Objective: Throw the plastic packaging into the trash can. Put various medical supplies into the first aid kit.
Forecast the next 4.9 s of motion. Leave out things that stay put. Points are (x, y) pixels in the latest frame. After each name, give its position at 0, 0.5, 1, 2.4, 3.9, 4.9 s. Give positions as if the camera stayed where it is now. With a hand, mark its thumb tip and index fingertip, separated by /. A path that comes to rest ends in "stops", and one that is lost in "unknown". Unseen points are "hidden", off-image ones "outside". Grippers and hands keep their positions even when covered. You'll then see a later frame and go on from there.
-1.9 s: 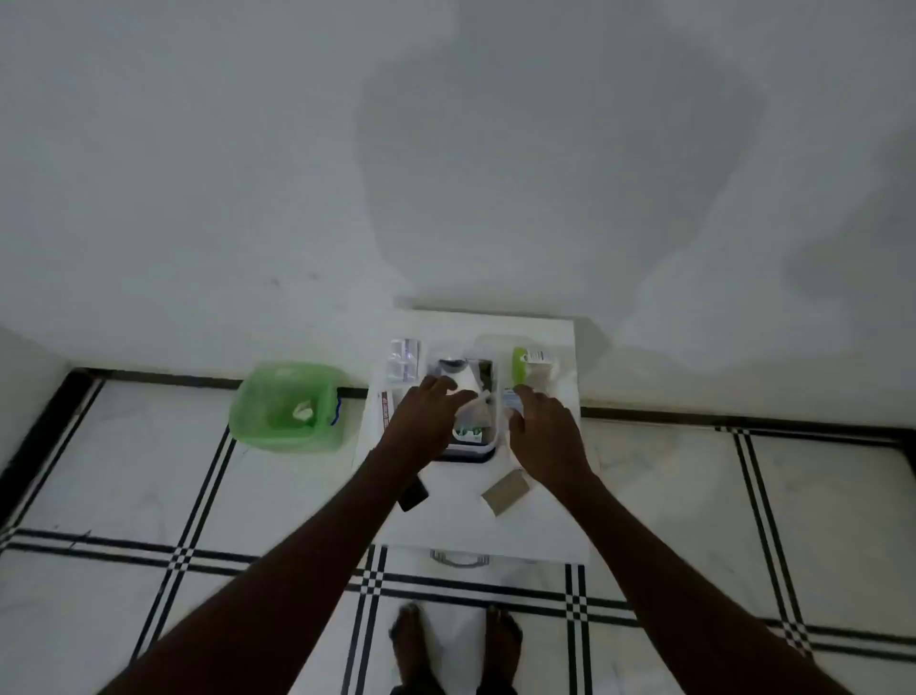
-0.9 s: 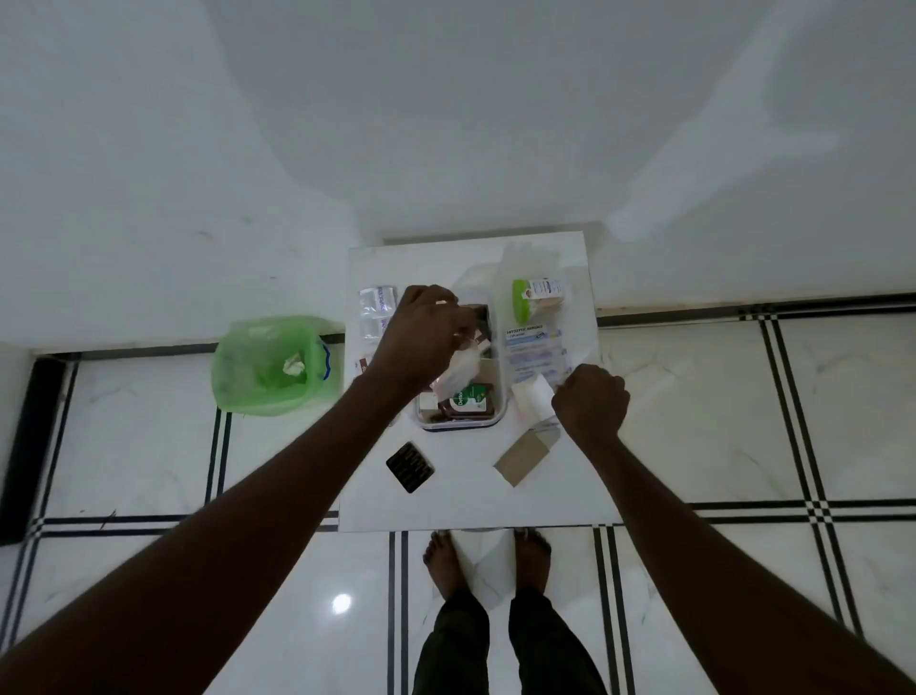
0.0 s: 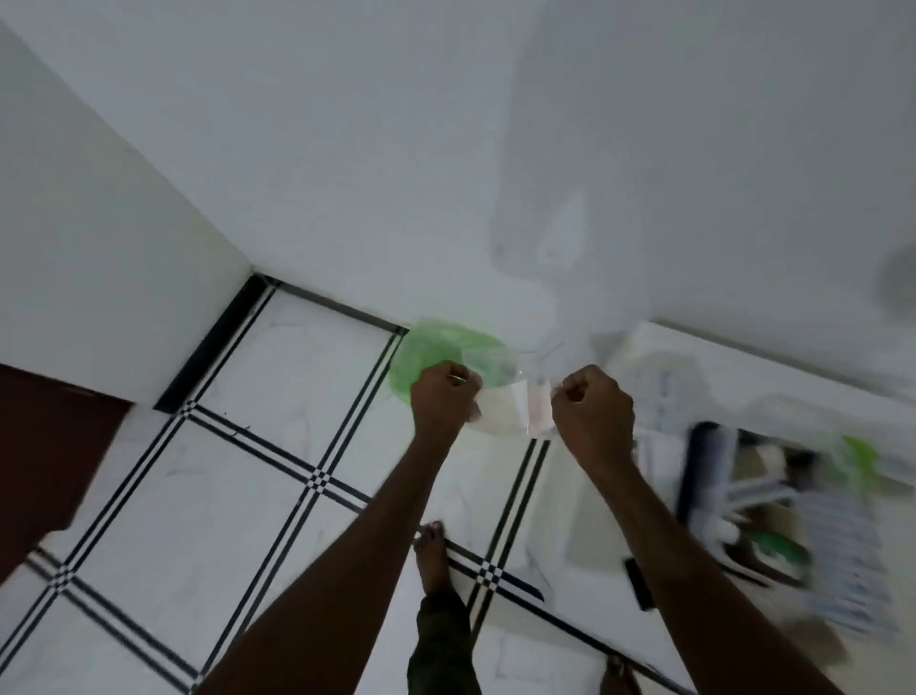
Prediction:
clear plastic wrapper: (495, 401) (418, 381) hidden hidden hidden hidden
clear plastic wrapper with white paper: (540, 398) (456, 392) stops
black pill blister pack: (640, 583) hidden hidden (653, 581) (762, 440) (748, 440)
tan bandage roll: (813, 641) hidden hidden (862, 664) (787, 529) (815, 540)
left hand: (478, 380)/(473, 387) (396, 376)/(394, 374) (421, 376)/(427, 376) (670, 600)/(688, 578) (784, 439)/(776, 434) (764, 441)/(776, 436)
right hand: (563, 393)/(563, 392) (457, 382)/(457, 383) (457, 383)/(454, 382) (821, 667)/(879, 640) (782, 558)/(793, 531) (865, 507)/(867, 442)

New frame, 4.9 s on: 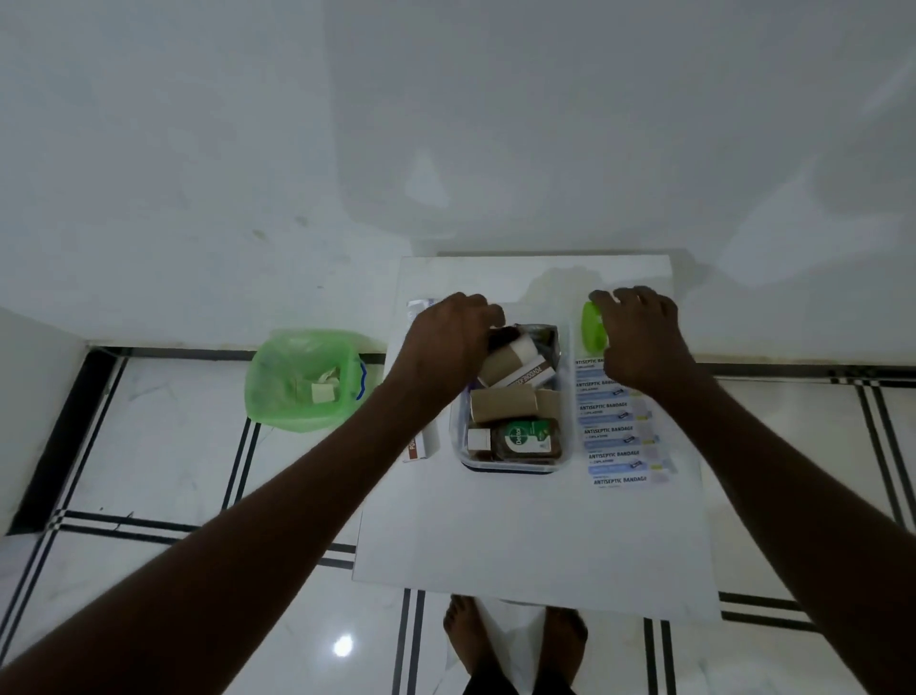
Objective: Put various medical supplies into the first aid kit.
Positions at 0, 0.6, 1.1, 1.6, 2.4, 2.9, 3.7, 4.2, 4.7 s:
cotton swab jar with green lid: (604, 328) (492, 353) (493, 363) (485, 356) stops
white and red ointment box: (417, 446) (393, 427) (378, 415) (540, 369) (540, 355) (541, 358) stops
silver foil pill strip: (419, 310) (419, 310) (419, 310) (419, 310) (419, 310) (428, 327) (500, 372) (513, 388) (513, 388)
left hand: (480, 331)/(497, 322) (409, 379)/(422, 358) (409, 443)/(386, 408) (530, 412)/(511, 366) (482, 374)/(494, 335) (436, 355)/(405, 324) (478, 367)/(471, 382) (483, 382)/(469, 358) (473, 395)/(458, 353)
right hand: (615, 362)/(603, 300) (505, 383)/(489, 325) (510, 369)/(510, 322) (555, 360)/(573, 334) (544, 396)/(562, 334) (441, 369)/(470, 304) (553, 354)/(548, 336) (604, 428)/(649, 407) (599, 418)/(640, 419)

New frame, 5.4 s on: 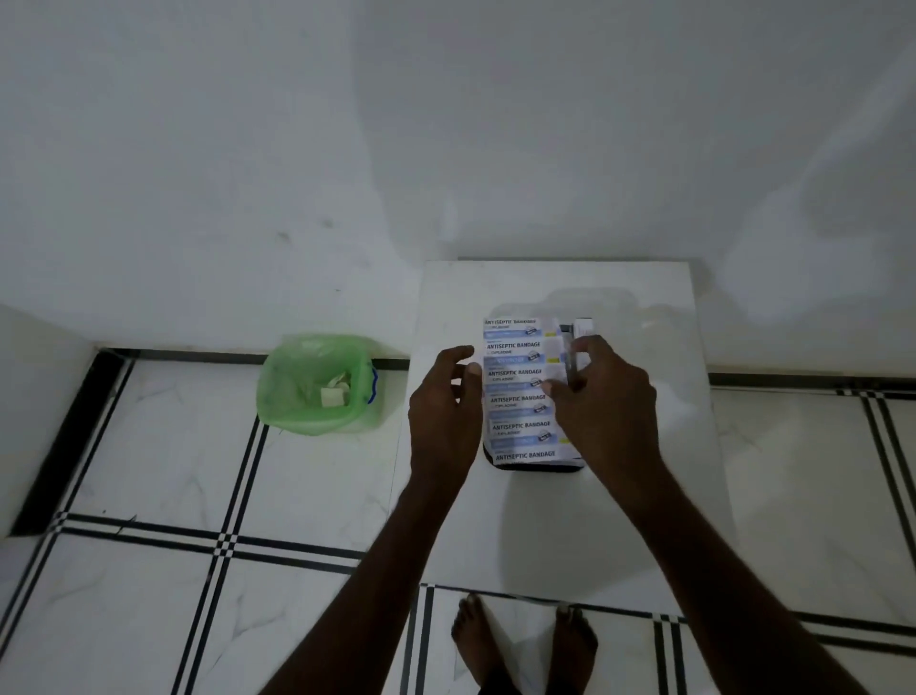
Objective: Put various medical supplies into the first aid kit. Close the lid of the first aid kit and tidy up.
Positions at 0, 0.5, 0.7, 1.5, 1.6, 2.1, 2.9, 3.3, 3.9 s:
black lid with first aid label: (535, 467) (535, 467) (547, 467) (601, 347) (591, 371) (559, 379) (546, 376) (544, 381) (545, 388)
left hand: (471, 365)/(472, 351) (509, 362)/(475, 322) (496, 371)/(483, 346) (500, 380)/(500, 370) (479, 372)/(489, 373) (504, 377)/(482, 350) (495, 390)/(489, 393) (505, 427)/(491, 418) (499, 298)/(515, 321)
right hand: (546, 380)/(572, 353) (621, 394)/(619, 396) (595, 421)/(597, 419) (603, 382)/(611, 349) (543, 399)/(556, 359) (600, 365)/(631, 328) (588, 390)/(604, 400) (583, 420)/(597, 427) (582, 296)/(568, 326)

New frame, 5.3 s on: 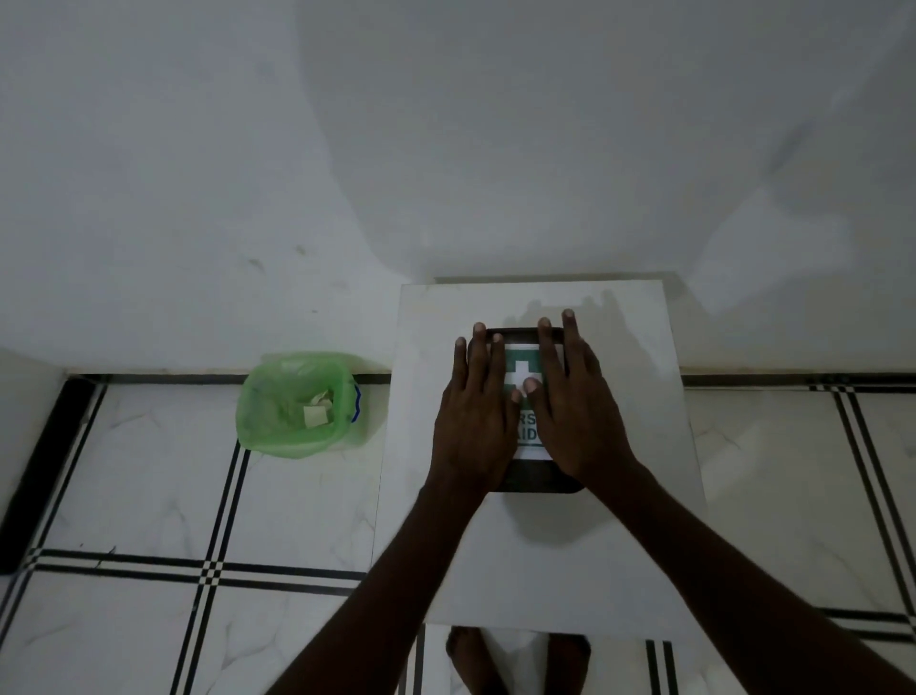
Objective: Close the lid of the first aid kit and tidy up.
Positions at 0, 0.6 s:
clear plastic first aid box: (527, 413) (529, 392)
left hand: (515, 385)/(489, 337) (498, 374)/(465, 332)
right hand: (530, 376)/(552, 322) (562, 384)/(599, 349)

